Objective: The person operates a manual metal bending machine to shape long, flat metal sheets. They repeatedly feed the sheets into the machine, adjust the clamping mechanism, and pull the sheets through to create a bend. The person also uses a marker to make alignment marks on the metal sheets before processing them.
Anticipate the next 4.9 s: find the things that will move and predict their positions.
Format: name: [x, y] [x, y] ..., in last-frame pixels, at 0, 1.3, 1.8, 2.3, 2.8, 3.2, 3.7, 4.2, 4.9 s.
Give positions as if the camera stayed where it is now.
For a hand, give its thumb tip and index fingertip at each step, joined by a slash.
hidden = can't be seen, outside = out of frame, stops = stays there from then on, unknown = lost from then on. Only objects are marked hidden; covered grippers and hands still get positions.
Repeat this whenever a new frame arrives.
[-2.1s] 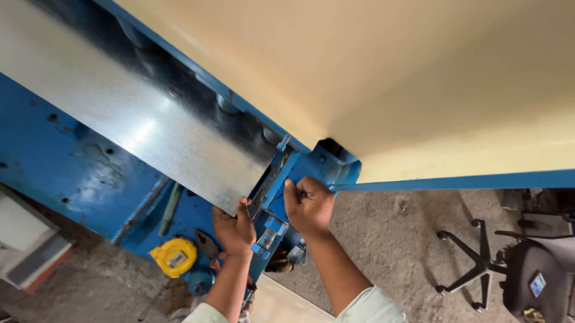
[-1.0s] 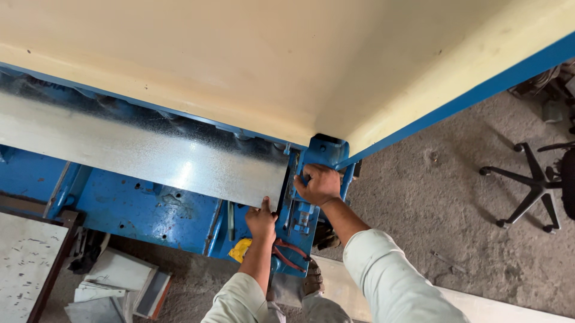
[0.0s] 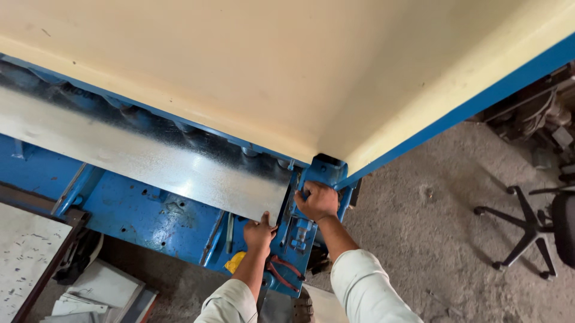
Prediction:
long galvanized metal sheet: [148, 157] [142, 149] [146, 152] [144, 152] [146, 153] [146, 151] [142, 148] [100, 137] [15, 182]
left hand: [268, 208]/[269, 219] [268, 206]/[269, 219] [268, 209]/[267, 221] [266, 210]/[266, 219] [262, 210]/[263, 217] [257, 206]/[256, 218] [254, 205]/[253, 216] [247, 205]/[247, 217] [209, 277]/[215, 285]
right hand: [297, 192]/[308, 196] [299, 191]/[310, 196] [297, 194]/[309, 199] [296, 194]/[307, 199] [291, 193]/[302, 198] [288, 186]/[299, 191] [285, 188]/[296, 192] [280, 182]/[291, 186] [256, 262]/[250, 262]

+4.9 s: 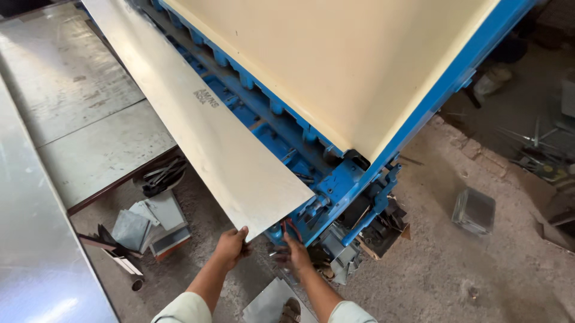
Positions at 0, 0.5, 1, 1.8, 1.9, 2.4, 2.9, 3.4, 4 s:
long galvanized metal sheet: [193, 108] [162, 172] [157, 227] outside outside outside outside outside outside
left hand: [248, 223]/[248, 234] [235, 304]/[238, 314] outside outside outside outside outside outside outside
right hand: [285, 226]/[279, 229] [252, 284]/[252, 279] outside outside outside outside outside outside unknown

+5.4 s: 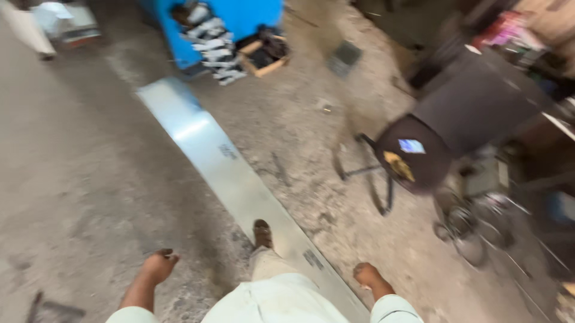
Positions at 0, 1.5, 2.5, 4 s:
left hand: [188, 252]/[177, 245] outside outside outside
right hand: [349, 269]/[348, 269] [100, 13]/[106, 19] outside outside

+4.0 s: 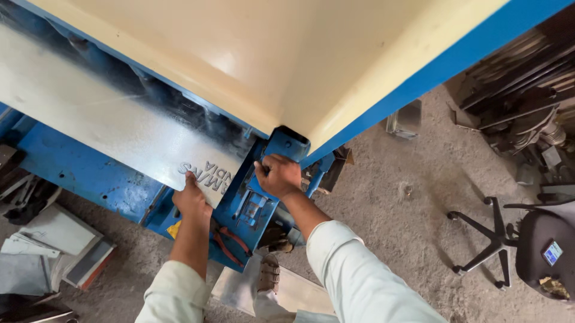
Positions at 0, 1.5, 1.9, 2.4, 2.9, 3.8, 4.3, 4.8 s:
long galvanized metal sheet: [121, 121] [144, 114] [148, 109] [135, 109] [123, 102] [118, 100] [80, 97] [106, 100]
left hand: [190, 169]/[188, 166] [203, 176]/[204, 173] [203, 175]/[206, 173] [197, 179]/[208, 185] [196, 181]/[206, 183] [209, 180]/[214, 180] stops

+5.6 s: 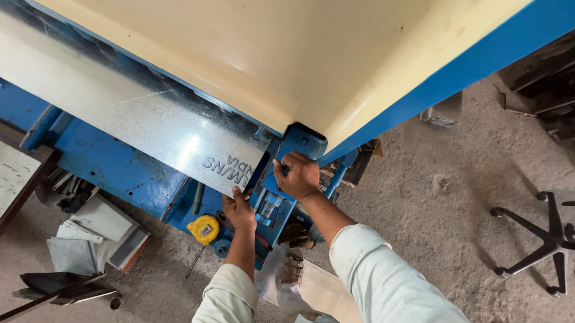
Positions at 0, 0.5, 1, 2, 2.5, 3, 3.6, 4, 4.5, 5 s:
long galvanized metal sheet: [135, 108] [138, 107] [161, 116] [198, 146] [192, 140] [189, 138] [199, 138] stops
left hand: [233, 179]/[232, 174] [235, 176]/[235, 170] [238, 177]/[236, 173] [241, 187]/[245, 188] [241, 186]/[244, 184] stops
right hand: [276, 161]/[287, 170] [276, 161]/[287, 171] [276, 162]/[288, 170] [284, 166]/[294, 176] stops

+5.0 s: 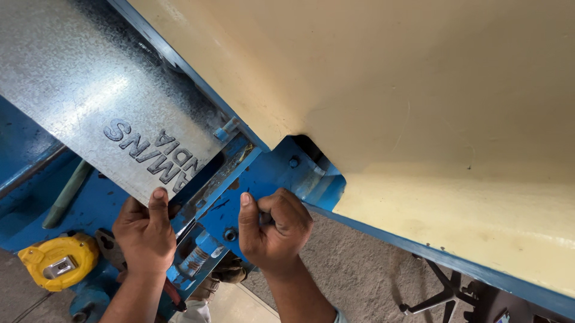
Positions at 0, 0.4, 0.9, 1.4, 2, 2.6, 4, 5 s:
long galvanized metal sheet: [103, 90] [103, 93] [104, 93] [103, 94] [80, 90] [47, 51] [44, 49] outside
black marker pen: [105, 172] [105, 172] [105, 172] [105, 172] [105, 172] [105, 172] [33, 210] [176, 308]
left hand: [160, 192]/[166, 188] [159, 192]/[163, 196] [158, 192]/[163, 194] [158, 193]/[164, 193] [163, 192]/[168, 193] [173, 179]/[177, 182] [143, 194]/[119, 183] outside
right hand: [245, 192]/[256, 220] [245, 193]/[257, 219] [245, 193]/[257, 219] [247, 192]/[257, 219] [250, 191]/[261, 214] [127, 217]/[139, 206] [32, 224]/[43, 207] [150, 307]/[158, 316]

